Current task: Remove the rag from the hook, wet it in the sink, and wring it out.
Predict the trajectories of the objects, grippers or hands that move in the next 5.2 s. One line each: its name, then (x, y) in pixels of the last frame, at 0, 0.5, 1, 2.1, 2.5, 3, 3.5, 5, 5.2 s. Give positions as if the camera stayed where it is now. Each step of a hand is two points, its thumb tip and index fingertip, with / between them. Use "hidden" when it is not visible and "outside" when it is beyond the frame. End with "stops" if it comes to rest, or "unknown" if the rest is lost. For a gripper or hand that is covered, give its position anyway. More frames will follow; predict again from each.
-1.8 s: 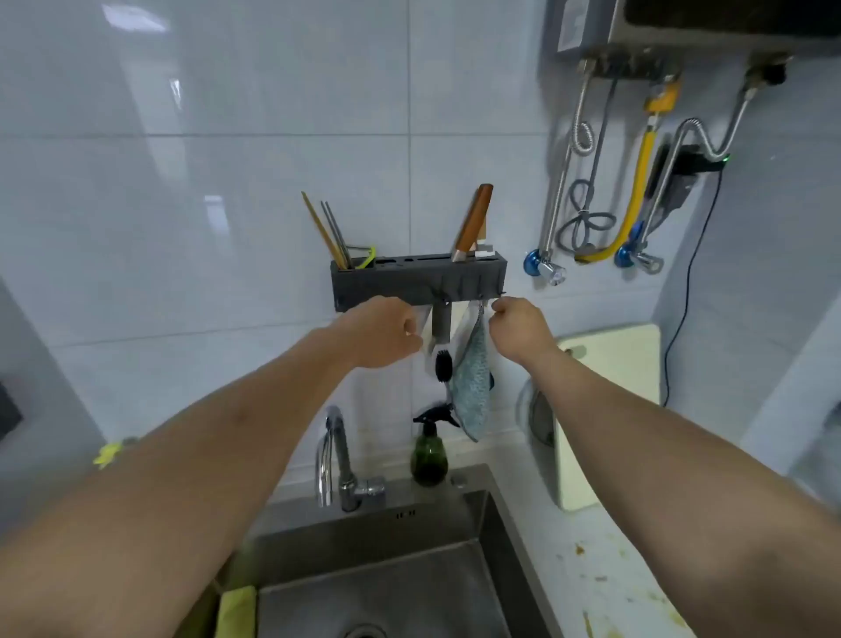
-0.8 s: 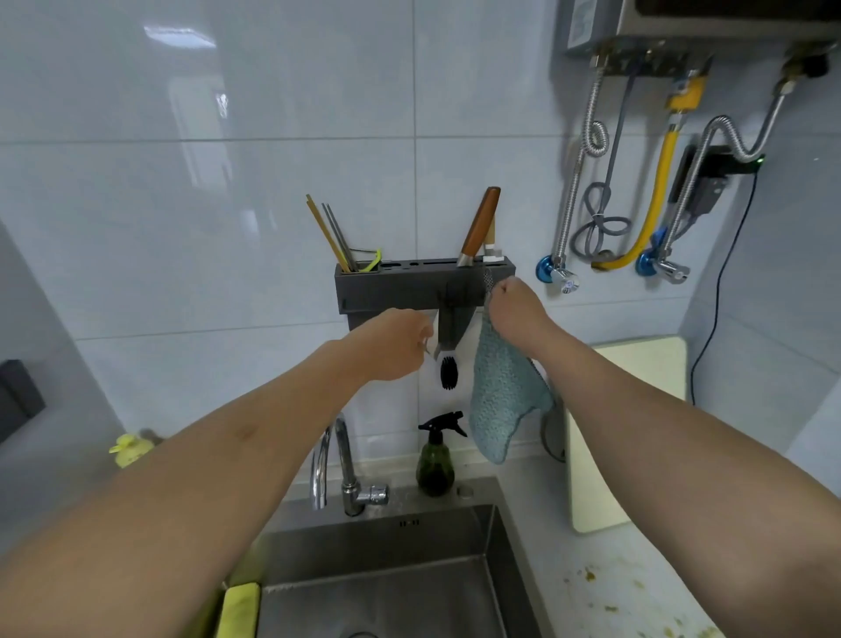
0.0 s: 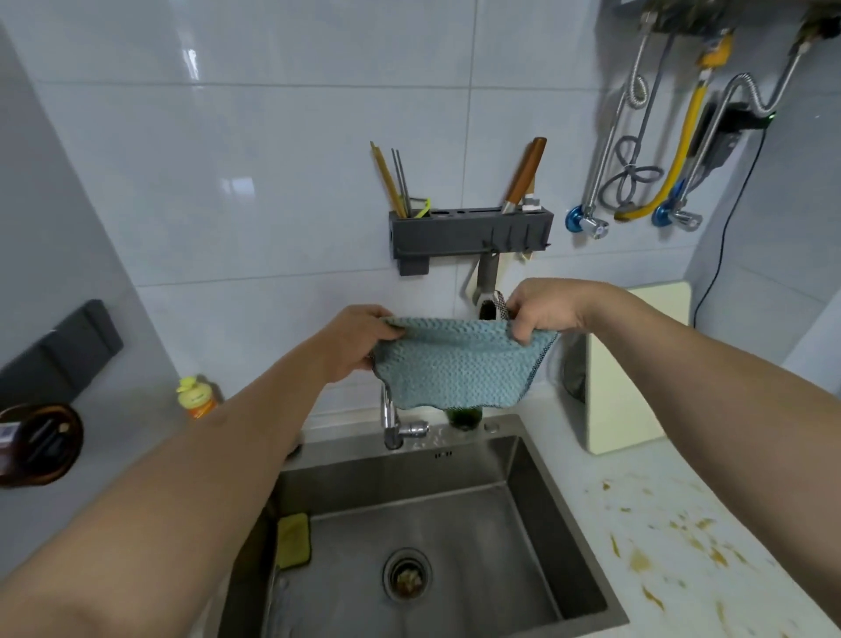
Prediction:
blue-green textured rag: (460, 362) (397, 385) (378, 386) (372, 496) (385, 469) (388, 467) (396, 460) (393, 478) (401, 475)
left hand: (399, 339)/(403, 336) (337, 349)/(331, 342) (297, 370)/(299, 375) (368, 490)/(362, 485) (377, 466)/(373, 463) (382, 457)/(381, 465) (386, 455)/(385, 459) (387, 458)/(402, 456) (401, 463)/(409, 462)
right hand: (520, 344)/(524, 337) (451, 347)/(465, 323) (473, 360)/(469, 365) (368, 497)/(372, 472) (401, 445)/(408, 456) (418, 436)/(416, 432) (429, 437)/(428, 444) (391, 473)/(383, 459) (413, 453)/(412, 452)

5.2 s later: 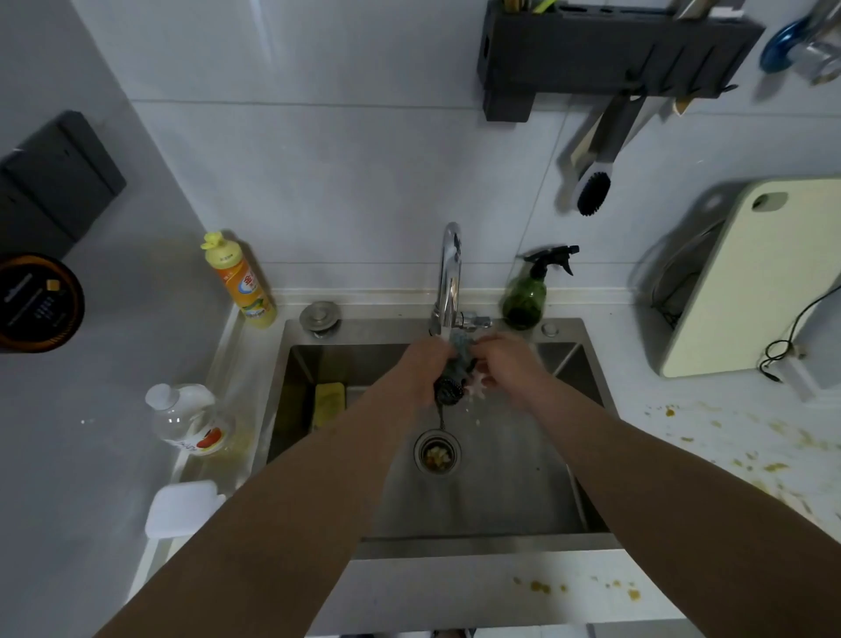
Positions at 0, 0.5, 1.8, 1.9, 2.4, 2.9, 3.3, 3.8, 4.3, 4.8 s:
blue-green textured rag: (453, 374) (414, 379) (432, 369) (433, 370) (466, 373) (467, 369) hidden hidden hidden hidden
left hand: (455, 360)/(463, 361) (417, 383)/(419, 386) (426, 370)/(426, 361) (433, 366)/(433, 360) (459, 371)/(456, 362) (461, 368)/(456, 381) (451, 367)/(454, 377) (448, 375)/(460, 375) (482, 363)/(487, 376) (499, 360)/(510, 359)
right hand: (470, 352)/(468, 350) (425, 350)/(426, 347) (469, 339)/(469, 335) (447, 337)/(442, 349) (452, 341)/(431, 350) (442, 353)/(441, 344) (445, 347)/(444, 351) (461, 334)/(450, 345) (493, 314)/(476, 339) (524, 329)/(518, 340)

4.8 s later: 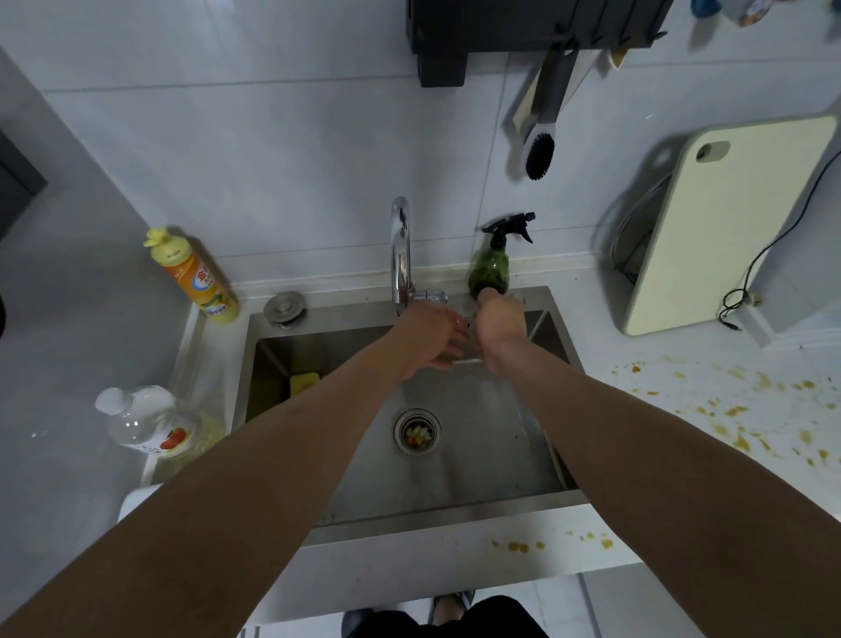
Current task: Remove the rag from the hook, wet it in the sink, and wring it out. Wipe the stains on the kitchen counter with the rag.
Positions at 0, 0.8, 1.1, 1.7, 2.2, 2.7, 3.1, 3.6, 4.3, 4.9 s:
blue-green textured rag: hidden (482, 334) (487, 339) (476, 352) (505, 330) (517, 376) (625, 509) outside hidden hidden
left hand: (458, 332)/(469, 330) (482, 327)/(496, 324) (478, 342)/(482, 334) (489, 318)/(489, 327) (461, 345)/(458, 331) (510, 354)/(518, 346) (621, 481)/(632, 470) outside unknown
right hand: (480, 299)/(477, 310) (468, 288)/(461, 302) (481, 317)/(467, 292) (477, 335)/(476, 329) (524, 312)/(517, 318) (538, 340)/(514, 349) (632, 521)/(635, 493) outside unknown

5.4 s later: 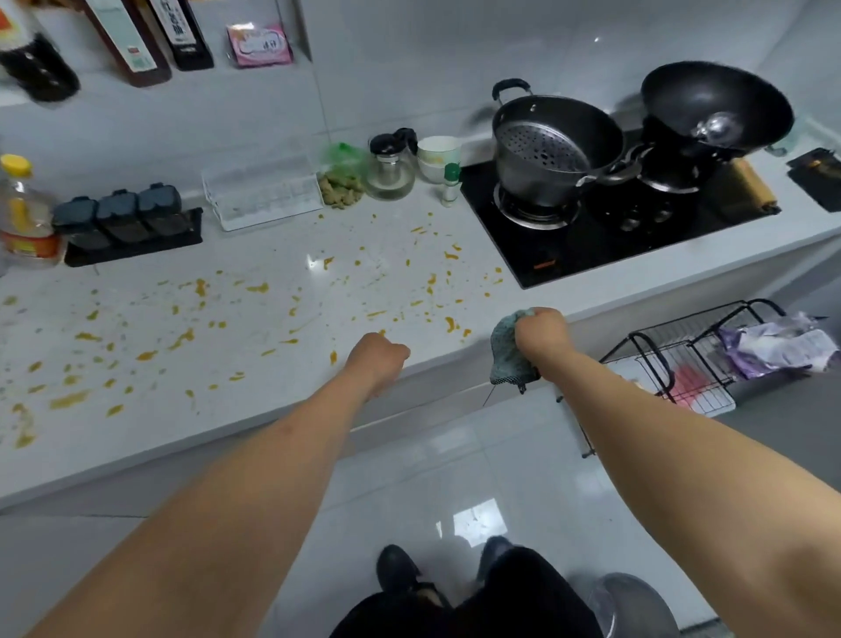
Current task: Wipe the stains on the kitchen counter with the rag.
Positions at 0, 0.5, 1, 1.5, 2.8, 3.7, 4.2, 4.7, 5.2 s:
blue-green textured rag: (510, 351) (500, 323) (469, 335) (464, 325) (453, 320) (388, 331) (444, 313) (430, 325) (381, 334)
left hand: (400, 356)/(391, 359) (397, 368)/(389, 376) (413, 375)/(394, 373) (413, 371)/(397, 369) (321, 371)/(297, 373) (310, 386)/(296, 400) (314, 385)/(288, 386) stops
right hand: (526, 324)/(519, 324) (509, 315)/(507, 312) (477, 346)/(473, 326) (461, 343)/(467, 325) (454, 341)/(458, 319) (394, 348)/(391, 325) (457, 324)/(451, 316) (440, 351)/(437, 322) (389, 357)/(384, 328)

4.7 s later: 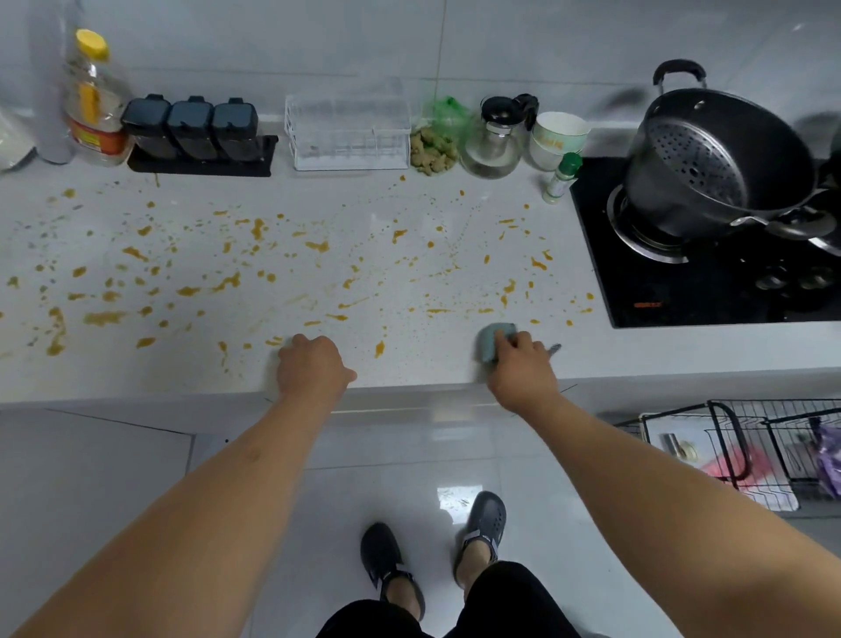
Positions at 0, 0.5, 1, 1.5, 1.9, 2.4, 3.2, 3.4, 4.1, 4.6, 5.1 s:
blue-green textured rag: (495, 341) (438, 336) (461, 311) (467, 307) (394, 336) (387, 321) (357, 349) (394, 355) (362, 351) (404, 345) (571, 346)
left hand: (354, 374)/(324, 370) (353, 374)/(325, 369) (353, 372)/(320, 370) (345, 378)/(321, 375) (347, 379)/(317, 373) (350, 376)/(322, 372) (349, 384)/(324, 378) (325, 380)/(320, 378) (272, 394)/(273, 369) (342, 374)/(329, 349) (441, 356)/(414, 337)
right hand: (499, 374)/(503, 338) (441, 366)/(443, 329) (468, 335)/(468, 303) (482, 330)/(474, 302) (406, 365)/(396, 329) (393, 344)/(393, 313) (367, 375)/(364, 343) (407, 384)/(398, 347) (366, 380)/(368, 335) (411, 376)/(412, 332) (577, 375)/(583, 341)

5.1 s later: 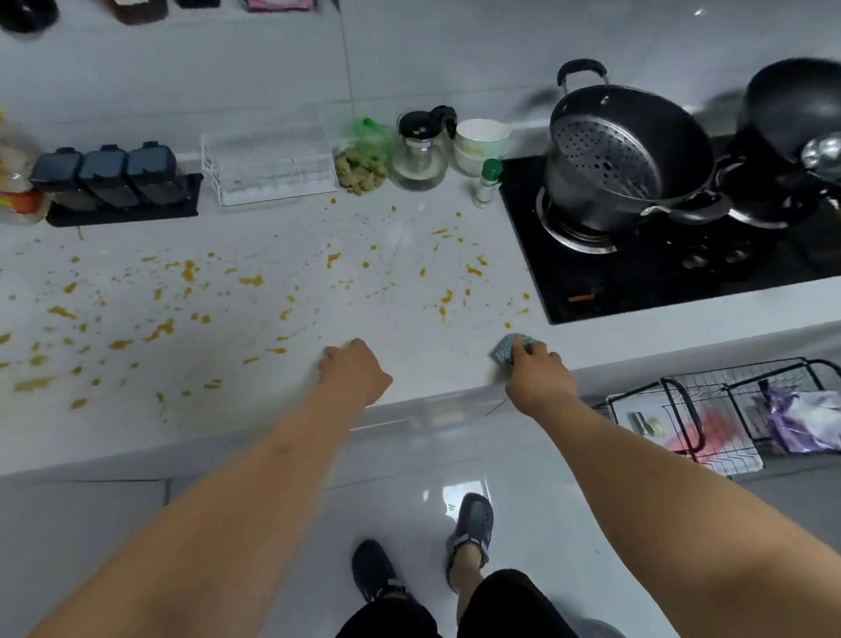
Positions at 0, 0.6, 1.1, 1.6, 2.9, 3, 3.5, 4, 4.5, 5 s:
blue-green textured rag: (511, 349) (519, 291) (506, 312) (458, 318) (470, 278) (435, 293) (503, 281) (426, 343) (507, 272) (478, 301)
left hand: (382, 376)/(356, 360) (398, 381)/(365, 360) (396, 384)/(368, 367) (395, 383)/(364, 364) (397, 381)/(372, 363) (398, 382)/(374, 363) (401, 379)/(374, 362) (400, 381)/(374, 360) (398, 381)/(376, 361) (394, 342)/(371, 346)
right hand: (519, 377)/(523, 342) (524, 315)/(535, 293) (513, 337)/(509, 315) (468, 340)/(464, 316) (482, 297)/(479, 273) (447, 309)/(443, 286) (513, 302)/(508, 278) (449, 364)/(429, 333) (516, 296)/(522, 269) (491, 321)/(487, 306)

